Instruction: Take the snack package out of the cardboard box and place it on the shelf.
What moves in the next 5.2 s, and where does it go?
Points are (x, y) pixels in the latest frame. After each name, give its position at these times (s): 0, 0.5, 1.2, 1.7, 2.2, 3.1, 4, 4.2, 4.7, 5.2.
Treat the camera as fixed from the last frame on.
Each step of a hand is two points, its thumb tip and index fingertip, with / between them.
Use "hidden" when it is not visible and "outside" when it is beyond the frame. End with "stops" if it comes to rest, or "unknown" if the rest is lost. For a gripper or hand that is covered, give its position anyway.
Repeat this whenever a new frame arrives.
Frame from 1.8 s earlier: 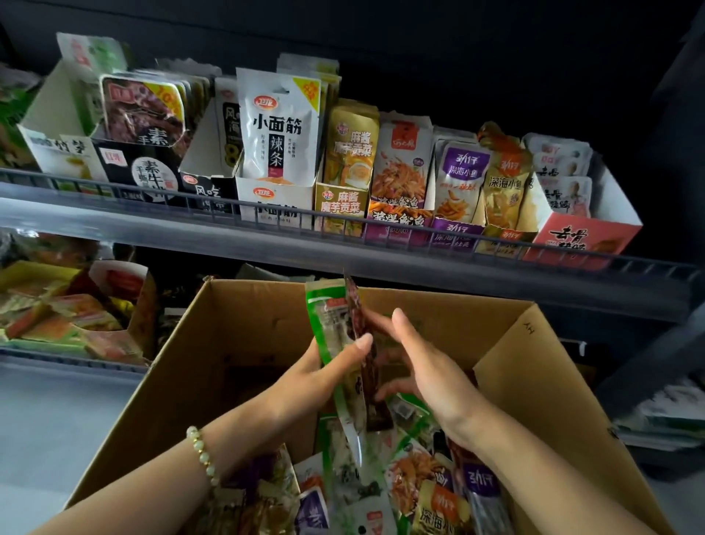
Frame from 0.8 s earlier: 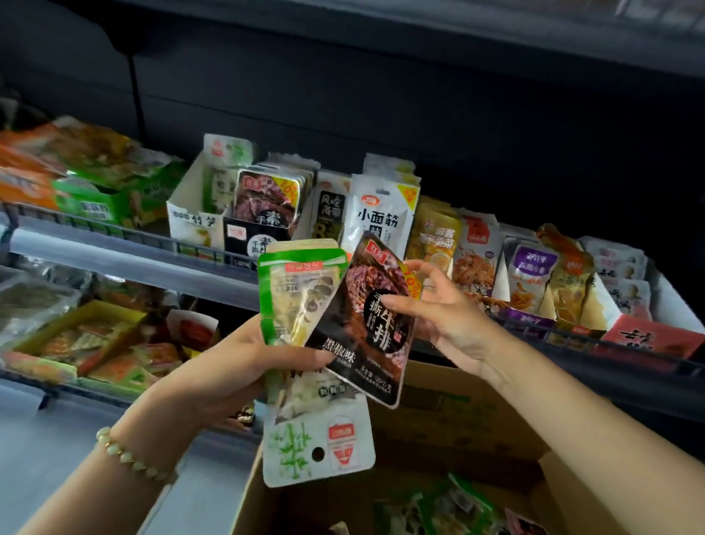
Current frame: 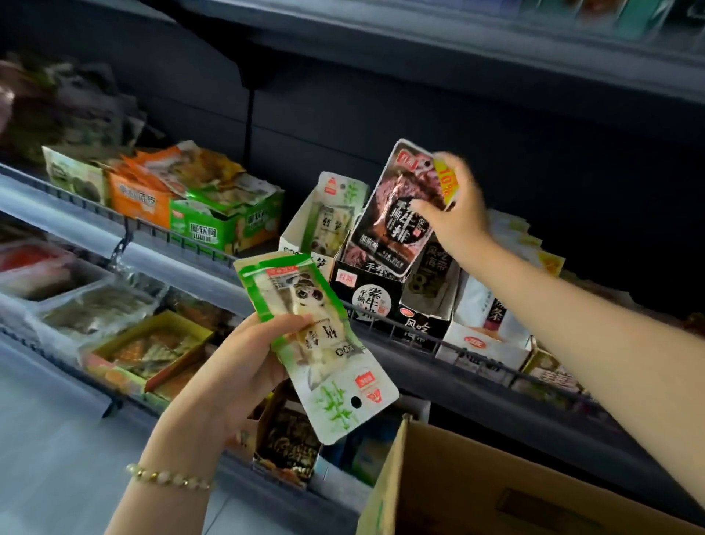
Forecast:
dark vegetarian steak packet: (402, 210) (377, 248) stops
green bamboo shoot packet: (317, 344) (325, 327) (321, 310) (368, 169) (323, 222) (337, 207) stops
bunch of gold fish snack packets: (256, 265) (246, 279) (207, 288) (227, 281) (256, 278) (426, 323) outside outside (554, 494) (569, 513)
left hand: (312, 319)/(324, 306) (317, 303)/(319, 283) (259, 286)/(270, 277) (236, 267)/(245, 264) (260, 271)/(268, 266) (412, 313)/(398, 293) outside (566, 501)/(587, 531) (514, 463)/(511, 452) (571, 510)/(556, 470)
right hand: (413, 203)/(430, 158) (371, 244)/(377, 234) (359, 310)/(347, 305) (374, 164)/(392, 159) (330, 218)/(339, 197) (440, 304)/(424, 300) (625, 525)/(583, 485) (622, 511)/(610, 514) (640, 514)/(622, 507) (613, 529)/(593, 504)

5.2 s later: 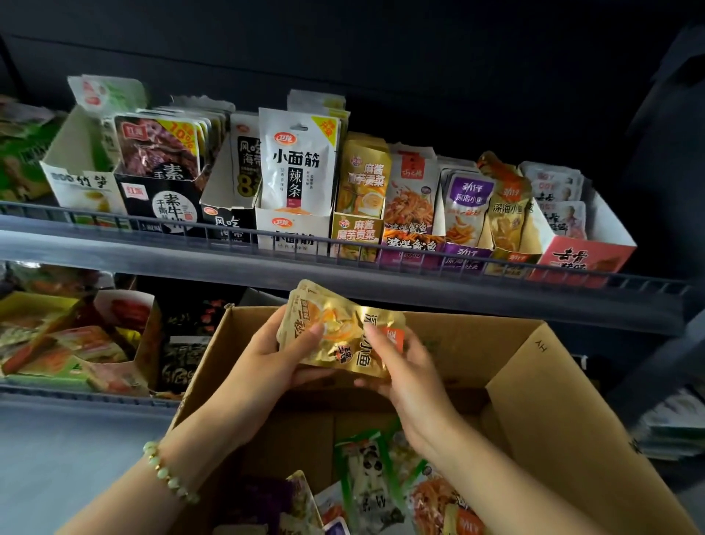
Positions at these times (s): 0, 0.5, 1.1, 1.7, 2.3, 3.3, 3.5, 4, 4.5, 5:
bunch of gold fish snack packets: (342, 331) (353, 318) (546, 217) (517, 215) stops
bunch of green bamboo shoot packets: (374, 477) (374, 477) (374, 477) hidden hidden (392, 500) (389, 508) (413, 510) (411, 509) (421, 408)
left hand: (321, 324)/(325, 302) (322, 308)/(346, 314) (471, 242)/(462, 227) (502, 244)/(504, 244) (510, 247)/(503, 243) (392, 524)/(365, 455) (380, 508)/(348, 457) (420, 479)/(391, 437) (416, 470)/(408, 465) (395, 339)/(389, 340)
right hand: (365, 329)/(369, 319) (385, 312)/(364, 313) (551, 217)/(559, 200) (516, 219)/(506, 177) (512, 221)/(512, 164) outside/(434, 445) outside/(440, 442) (426, 478)/(440, 455) (426, 467)/(428, 465) (406, 378)/(398, 365)

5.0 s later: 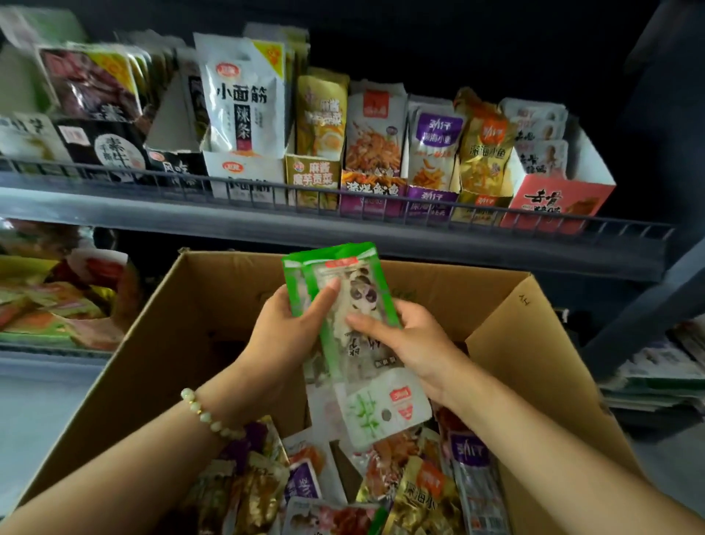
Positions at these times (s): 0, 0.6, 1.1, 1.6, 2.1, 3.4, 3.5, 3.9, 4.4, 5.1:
bunch of green bamboo shoot packets: (355, 344) (348, 322) (318, 292) (367, 258) (337, 208) (23, 71) (29, 73) (27, 69) (31, 56) (31, 56)
left hand: (339, 280)/(338, 284) (348, 272)/(374, 313) (304, 251)/(325, 253) (317, 259)/(342, 271) (285, 226)/(314, 225) (22, 118)/(32, 104) (21, 118)/(31, 104) (28, 115)/(29, 99) (117, 196)/(133, 167) (313, 442)/(312, 408)
right hand: (347, 318)/(348, 309) (365, 297)/(349, 311) (343, 325)/(336, 325) (423, 235)/(406, 236) (344, 214)/(350, 193) (46, 55)/(44, 31) (50, 51)/(43, 27) (52, 32)/(38, 3) (174, 148)/(162, 113) (382, 468)/(380, 409)

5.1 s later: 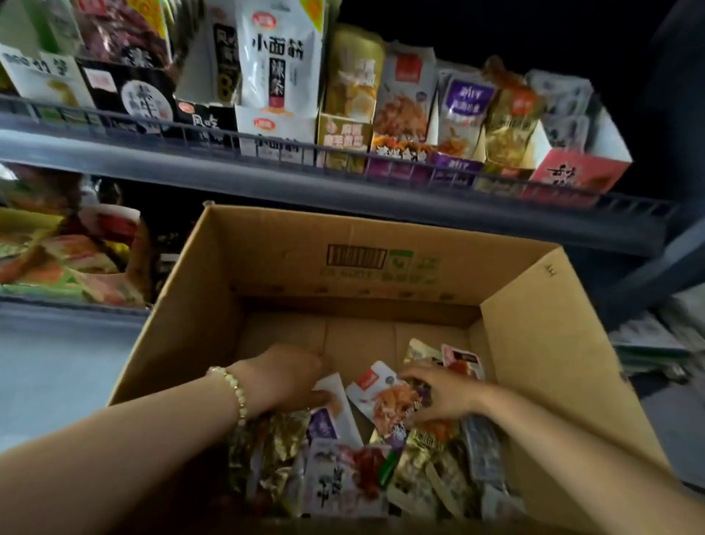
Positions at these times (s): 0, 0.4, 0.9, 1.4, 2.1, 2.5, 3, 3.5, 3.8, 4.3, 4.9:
white and purple squid snack packet: (388, 403) (389, 413) (385, 313) (387, 247) (304, 194) (322, 213) (372, 241) (360, 257) (299, 218) (322, 195) (371, 387)
gold fish snack packet: (423, 355) (429, 366) (387, 380) (384, 322) (354, 247) (365, 276) (428, 231) (451, 221) (428, 271) (418, 292) (430, 297)
gold fish snack packet: (419, 463) (419, 463) (390, 432) (353, 392) (338, 344) (340, 374) (401, 325) (383, 315) (338, 262) (346, 260) (381, 288)
yellow konjac snack packet: hidden hidden hidden (414, 395) (392, 322) (393, 367) (437, 341) (424, 334) (372, 288) (376, 298) (394, 317)
yellow konjac snack packet: hidden hidden hidden hidden hidden hidden hidden hidden (340, 175) (383, 181) (424, 401)
pink and white meat snack packet: hidden hidden hidden (455, 354) (403, 248) (406, 286) (377, 346) stops
left hand: (340, 393)/(335, 364) (351, 412)/(346, 381) (375, 374)/(337, 292) (385, 303)/(383, 286) (340, 237)/(335, 224) (336, 234)/(343, 232) (366, 255)/(384, 255) (404, 312)/(410, 299) (375, 271)/(362, 243) (360, 241)/(371, 225) (378, 270)/(392, 293)
right hand: (398, 418)/(394, 369) (419, 445)/(408, 395) (398, 356)/(400, 355) (399, 301)/(398, 296) (365, 284)/(364, 262) (366, 285)/(360, 279) (422, 237)/(416, 237) (458, 219)/(453, 221) (428, 237)/(415, 243) (408, 254)/(400, 239) (409, 256)/(403, 250)

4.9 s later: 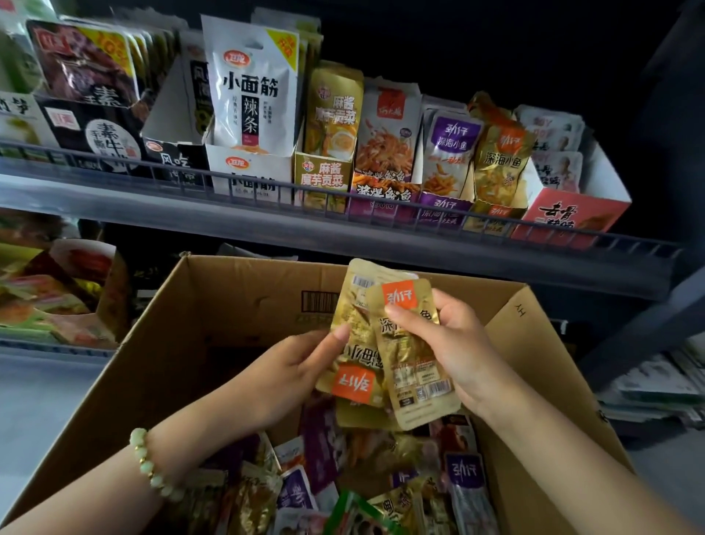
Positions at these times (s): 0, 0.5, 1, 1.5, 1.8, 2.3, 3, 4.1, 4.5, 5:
gold fish snack packet: (413, 353) (380, 384) (364, 387) (384, 367) (364, 392) (367, 377) (324, 351) (205, 217) (225, 223) (242, 231)
gold fish snack packet: (361, 336) (319, 329) (303, 328) (277, 323) (281, 312) (285, 323) (291, 339) (152, 205) (174, 209) (187, 210)
yellow konjac snack packet: (369, 381) (325, 323) (306, 328) (315, 326) (322, 318) (328, 306) (381, 360) (370, 71) (328, 116) (328, 120)
left hand: (349, 329)/(368, 351) (314, 309)/(310, 285) (315, 288)/(371, 336) (322, 302)/(340, 314) (320, 299)/(338, 305) (356, 337)/(367, 329) (317, 288)/(340, 316) (191, 185)/(207, 189) (210, 194)/(225, 198) (229, 196)/(248, 201)
right hand: (387, 308)/(383, 299) (358, 332)/(340, 319) (348, 338)/(334, 322) (372, 320)/(361, 312) (346, 341)/(328, 351) (368, 311)/(354, 308) (362, 317)/(381, 305) (383, 61)/(392, 54) (324, 101)/(331, 79) (306, 127)/(318, 107)

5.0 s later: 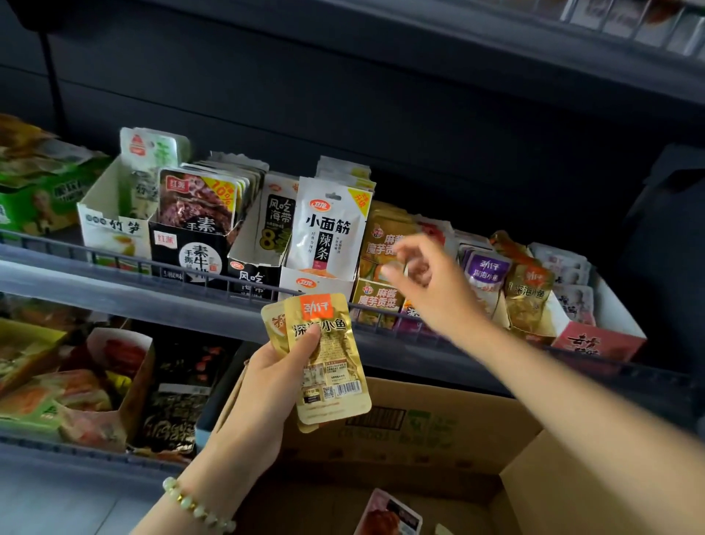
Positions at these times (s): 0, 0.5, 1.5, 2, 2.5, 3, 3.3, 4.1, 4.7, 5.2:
gold fish snack packet: (327, 357) (422, 386) (388, 418) (378, 422) (472, 379) (594, 340) (612, 279) (533, 300) stops
gold fish snack packet: (282, 336) (327, 395) (312, 377) (343, 394) (472, 392) (592, 343) (609, 282) (532, 300) hidden hidden
left hand: (320, 327)/(334, 330) (322, 354)/(345, 371) (320, 366)/(317, 369) (359, 384)/(360, 380) (436, 358)/(437, 369) (541, 322)/(542, 339) (546, 321)/(537, 297) (526, 325)/(517, 318) (456, 486)/(426, 457) outside
right hand: (383, 268)/(390, 251) (419, 383)/(423, 364) (401, 410)/(400, 394) (388, 424)/(399, 408) (485, 390)/(463, 369) (611, 344)/(593, 323) (606, 288)/(611, 261) (532, 308)/(528, 255) (474, 465)/(451, 429) outside

